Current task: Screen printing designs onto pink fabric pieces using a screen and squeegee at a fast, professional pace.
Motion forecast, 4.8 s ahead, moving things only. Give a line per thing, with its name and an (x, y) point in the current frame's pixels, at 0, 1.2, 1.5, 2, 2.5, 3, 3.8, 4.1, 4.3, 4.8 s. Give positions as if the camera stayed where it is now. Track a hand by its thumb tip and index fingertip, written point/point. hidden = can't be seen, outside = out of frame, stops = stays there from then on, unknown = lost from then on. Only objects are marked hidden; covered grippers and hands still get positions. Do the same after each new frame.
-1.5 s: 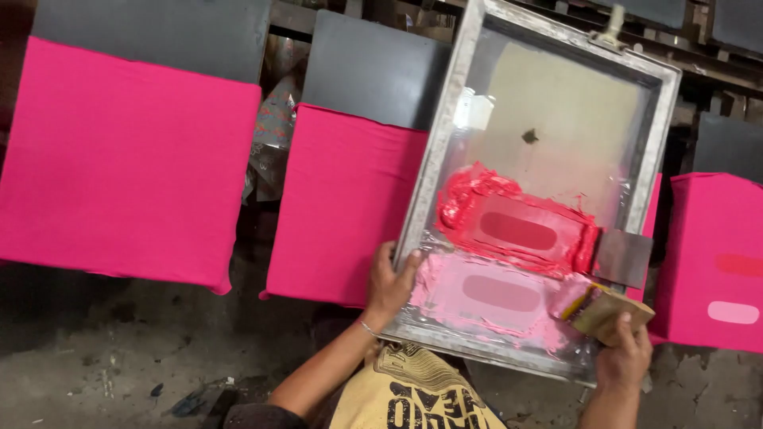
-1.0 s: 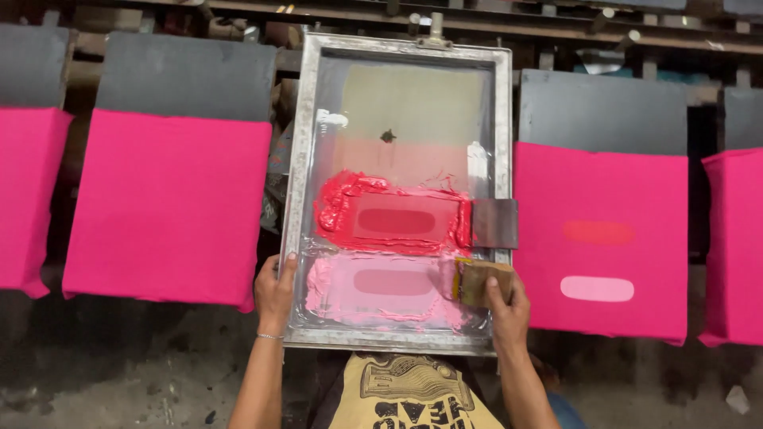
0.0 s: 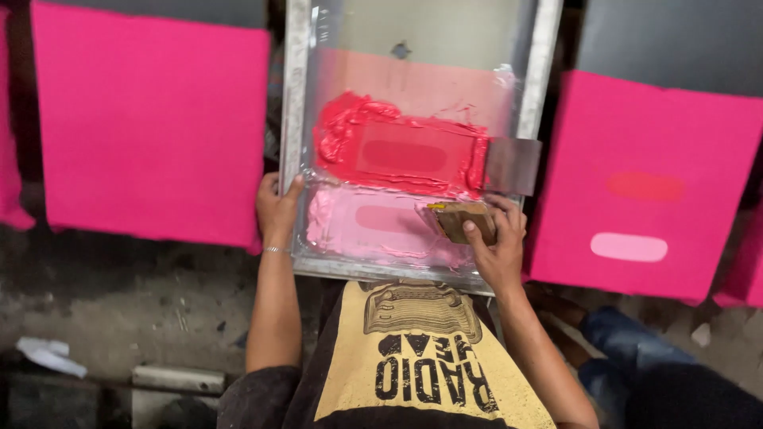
metal screen printing frame: (411, 107) (380, 119) (373, 121) (377, 125) (382, 115) (391, 131) (404, 110) (401, 111) (403, 107) (405, 106)
wooden squeegee with yellow blade: (463, 222) (322, 241) (307, 247) (398, 242) (328, 240) (387, 246) (479, 239) (489, 240) (484, 240) (480, 241)
dark gray squeegee: (510, 166) (510, 166) (510, 166) (510, 166) (510, 166) (510, 166) (510, 166) (510, 166) (510, 166) (455, 142)
left hand: (299, 177)/(288, 177) (296, 168)/(281, 170) stops
right hand: (467, 222)/(477, 219) (329, 234)/(320, 236) (308, 239)/(296, 246) (397, 244)/(395, 247) (312, 239)/(311, 237) (373, 236)/(386, 239) (472, 244)/(486, 233) (488, 239)/(513, 228) (501, 216)/(533, 201) (444, 142)/(461, 131)

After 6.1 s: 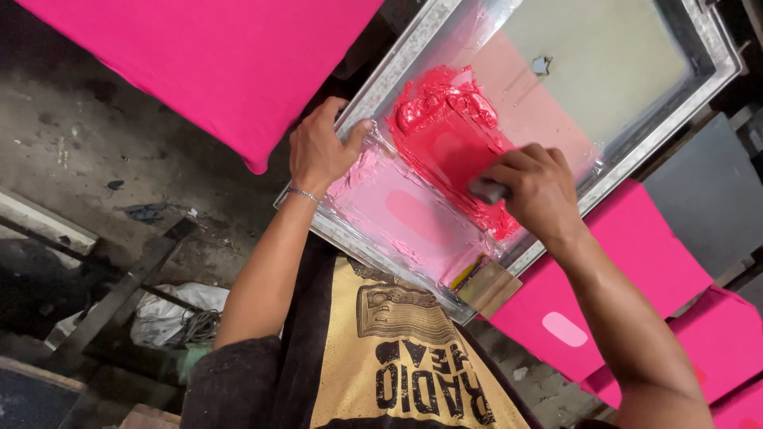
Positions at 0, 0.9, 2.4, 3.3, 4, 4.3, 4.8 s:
metal screen printing frame: (501, 125) (509, 123) (512, 134) (515, 141) (500, 135) stops
dark gray squeegee: (489, 189) (503, 212) (564, 213) (556, 223) (472, 162) (481, 193) (500, 181)
left hand: (366, 125)/(347, 108) (364, 121)/(344, 105) (352, 135)/(334, 134) (352, 150)/(327, 144) (347, 153)/(329, 145) stops
right hand: (505, 188)/(491, 180) (508, 202)/(511, 207) (585, 209)/(586, 207) (567, 213)/(569, 211) (475, 170)/(477, 159) (475, 200)/(484, 185) (512, 219)/(506, 177)

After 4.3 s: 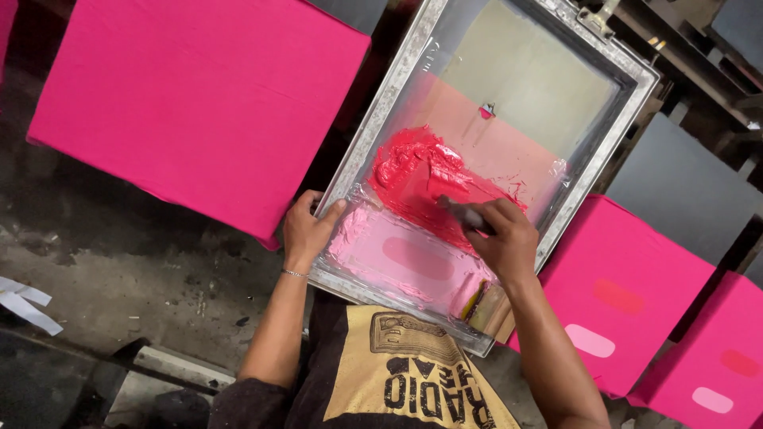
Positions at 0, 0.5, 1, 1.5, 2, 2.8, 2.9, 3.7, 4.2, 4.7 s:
metal screen printing frame: (472, 162) (470, 164) (459, 165) (449, 164) (449, 165) (461, 163) (458, 163) (466, 162) (475, 164) (468, 164)
dark gray squeegee: (467, 216) (482, 202) (465, 185) (452, 169) (404, 194) (490, 242) (473, 226) (465, 231) (522, 232) (531, 249)
left hand: (343, 203)/(327, 200) (341, 201)/(327, 197) (344, 202)/(330, 198) (348, 192)/(333, 186) (347, 191)/(332, 185) (347, 188)/(329, 181) (347, 190)/(329, 182) (346, 190)/(328, 184) (343, 182)/(326, 178) (339, 183)/(323, 182)
right hand: (465, 223)/(467, 209) (501, 233)/(485, 198) (469, 198)/(481, 185) (448, 179)/(460, 166) (407, 198)/(400, 189) (489, 240)/(492, 236) (472, 224)/(468, 223) (459, 226)/(465, 229) (523, 244)/(522, 229) (532, 247)/(562, 248)

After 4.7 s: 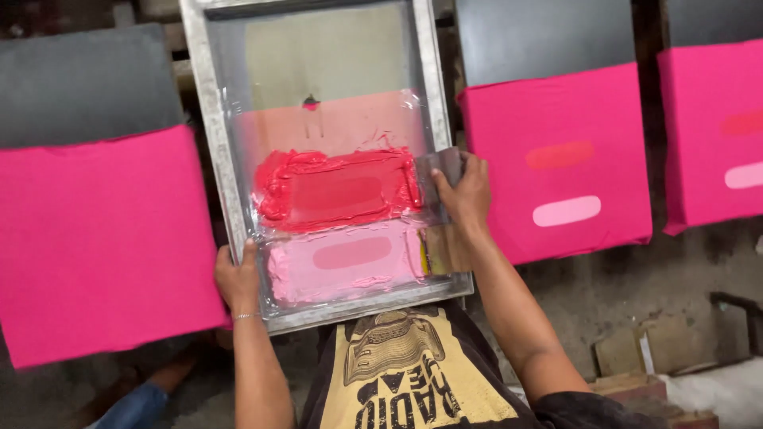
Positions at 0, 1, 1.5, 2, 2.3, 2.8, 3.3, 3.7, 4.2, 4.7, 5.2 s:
wooden squeegee with yellow blade: (445, 250) (345, 269) (287, 284) (341, 264) (396, 259) (303, 279) (387, 263) (417, 249) (447, 236) (451, 230) (440, 232)
left hand: (252, 242)/(244, 250) (257, 237)/(249, 243) (254, 236)/(247, 242) (254, 238)/(244, 243) (248, 235)/(243, 247) (256, 237)/(246, 244) (253, 237)/(244, 243) (251, 242)/(244, 246) (243, 248)/(247, 260) (250, 253)/(256, 261) (243, 246)/(248, 255)
right hand: (437, 175)/(462, 156) (352, 273)/(338, 262) (284, 286)/(283, 288) (329, 278)/(334, 278) (402, 256)/(389, 261) (292, 290)/(297, 289) (384, 262)/(387, 265) (423, 261)/(418, 244) (452, 230)/(458, 216) (460, 226)/(463, 217) (448, 229)/(449, 214)

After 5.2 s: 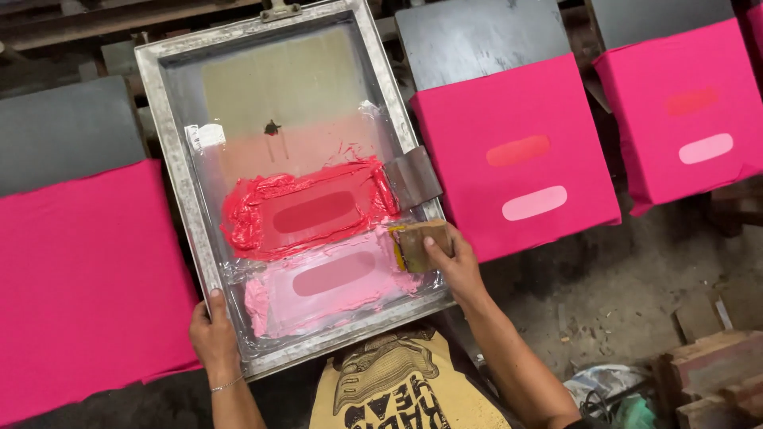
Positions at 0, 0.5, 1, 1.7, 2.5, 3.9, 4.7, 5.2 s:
metal screen printing frame: (304, 185) (302, 188) (316, 185) (321, 173) (295, 186) (298, 184) (310, 181) (320, 179)
wooden squeegee with yellow blade: (421, 245) (427, 247) (431, 248) (364, 274) (275, 321) (301, 313) (388, 272) (430, 253)
left hand: (213, 292)/(221, 302) (217, 301)/(220, 306) (230, 287)/(232, 294) (250, 274)/(241, 280) (246, 272)/(238, 274) (247, 266)/(234, 279) (244, 266)/(232, 279) (242, 272)/(234, 279)
right hand: (429, 240)/(428, 225) (435, 243)/(434, 233) (439, 241)/(437, 232) (369, 279)/(372, 266) (275, 305)/(278, 306) (303, 296)/(302, 302) (391, 274)/(395, 259) (432, 255)/(448, 243)

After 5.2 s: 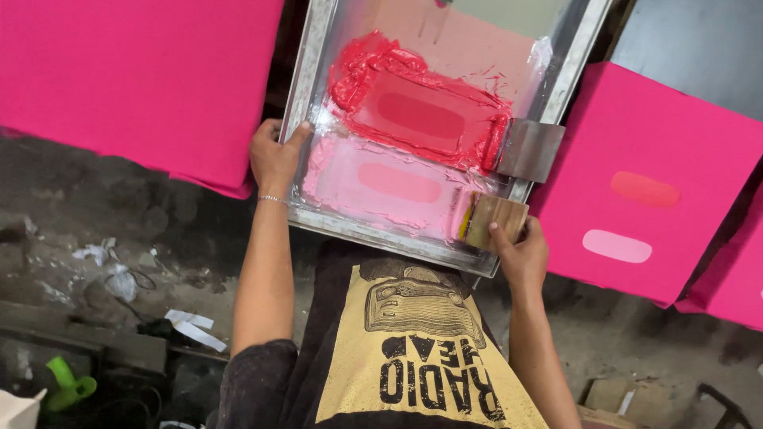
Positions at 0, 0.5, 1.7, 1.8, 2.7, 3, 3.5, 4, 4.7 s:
metal screen printing frame: (439, 77) (443, 69) (417, 66) (413, 65) (411, 64) (412, 59) (420, 66) (430, 84) (428, 81)
dark gray squeegee: (529, 150) (531, 150) (385, 122) (400, 131) (382, 118) (419, 133) (476, 145) (529, 130) (546, 123)
left hand: (306, 125)/(292, 127) (307, 126)/(294, 129) (309, 129)/(294, 128) (308, 130)/(293, 129) (307, 130)/(291, 129) (307, 129)/(290, 128) (304, 126)/(288, 126) (294, 131)/(284, 145) (271, 134)/(266, 148)
right hand: (493, 226)/(513, 223) (528, 161)/(567, 149) (389, 121)/(385, 111) (398, 132)/(402, 122) (383, 123)/(386, 109) (412, 132)/(424, 125) (475, 149)/(480, 138) (529, 115)/(542, 102) (568, 104)/(566, 94)

